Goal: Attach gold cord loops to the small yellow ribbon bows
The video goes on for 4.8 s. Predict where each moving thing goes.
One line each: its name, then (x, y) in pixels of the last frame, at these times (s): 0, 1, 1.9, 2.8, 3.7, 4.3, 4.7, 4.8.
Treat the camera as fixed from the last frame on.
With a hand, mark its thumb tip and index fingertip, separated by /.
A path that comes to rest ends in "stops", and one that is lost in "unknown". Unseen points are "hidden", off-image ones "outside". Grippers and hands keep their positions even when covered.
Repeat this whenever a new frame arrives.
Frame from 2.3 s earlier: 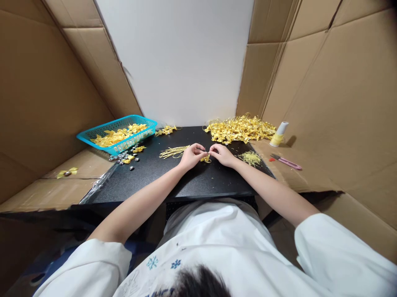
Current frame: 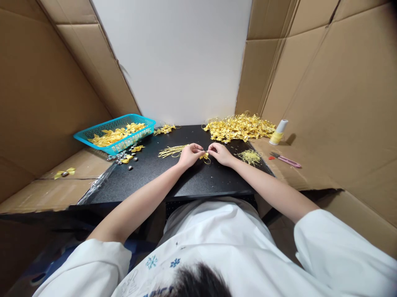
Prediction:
left hand: (206, 153)/(203, 150) (205, 151)/(203, 148) (203, 154)/(205, 153) (202, 155)/(205, 155) (208, 154)/(206, 158) (204, 153)/(205, 155) stops

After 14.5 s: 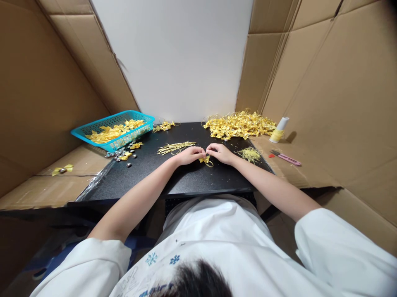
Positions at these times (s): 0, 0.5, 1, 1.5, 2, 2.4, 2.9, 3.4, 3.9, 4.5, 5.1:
right hand: (206, 152)/(206, 154) (207, 152)/(207, 154) (205, 154)/(206, 154) (204, 151)/(206, 152) (205, 150)/(206, 152) (204, 152)/(205, 153) (206, 150)/(206, 150) (207, 150)/(207, 151) (210, 146)/(211, 149) stops

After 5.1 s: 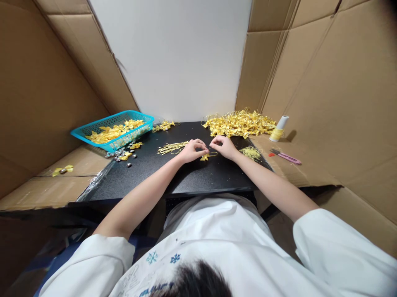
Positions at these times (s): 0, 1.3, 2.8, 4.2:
small yellow ribbon bow with gold cord: (205, 158) (204, 158) (203, 158) (213, 158)
left hand: (208, 151)/(207, 154) (207, 153)/(206, 155) (206, 155)/(204, 157) (212, 161)/(212, 157)
right hand: (210, 145)/(211, 147) (211, 142)/(212, 145) (215, 134)/(218, 138) (280, 155)/(282, 157)

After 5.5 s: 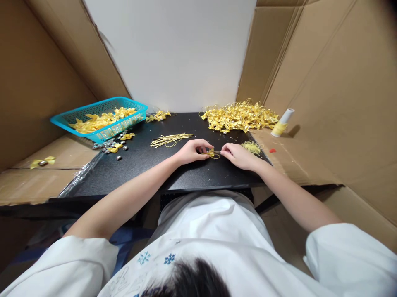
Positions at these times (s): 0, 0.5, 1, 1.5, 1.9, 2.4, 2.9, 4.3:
small yellow ribbon bow with gold cord: (211, 153) (212, 152) (211, 156) (208, 160) (207, 162) (208, 163) (208, 162) (205, 161)
pink-handled thread snips: (226, 153) (278, 147) (284, 149) (284, 149) (282, 148) (267, 148) (230, 159) (290, 144)
left hand: (210, 157)/(213, 150) (212, 151)/(211, 148) (212, 152)/(210, 151) (213, 157)/(213, 156) (213, 162)/(211, 161) (216, 163)/(212, 164) (217, 161)/(214, 162) (216, 157)/(211, 158)
right hand: (221, 153)/(222, 155) (275, 145)/(277, 146) (210, 153)/(207, 151) (221, 152)/(222, 155) (272, 146)/(278, 141) (263, 147)/(261, 147) (224, 161)/(228, 161) (283, 143)/(287, 145)

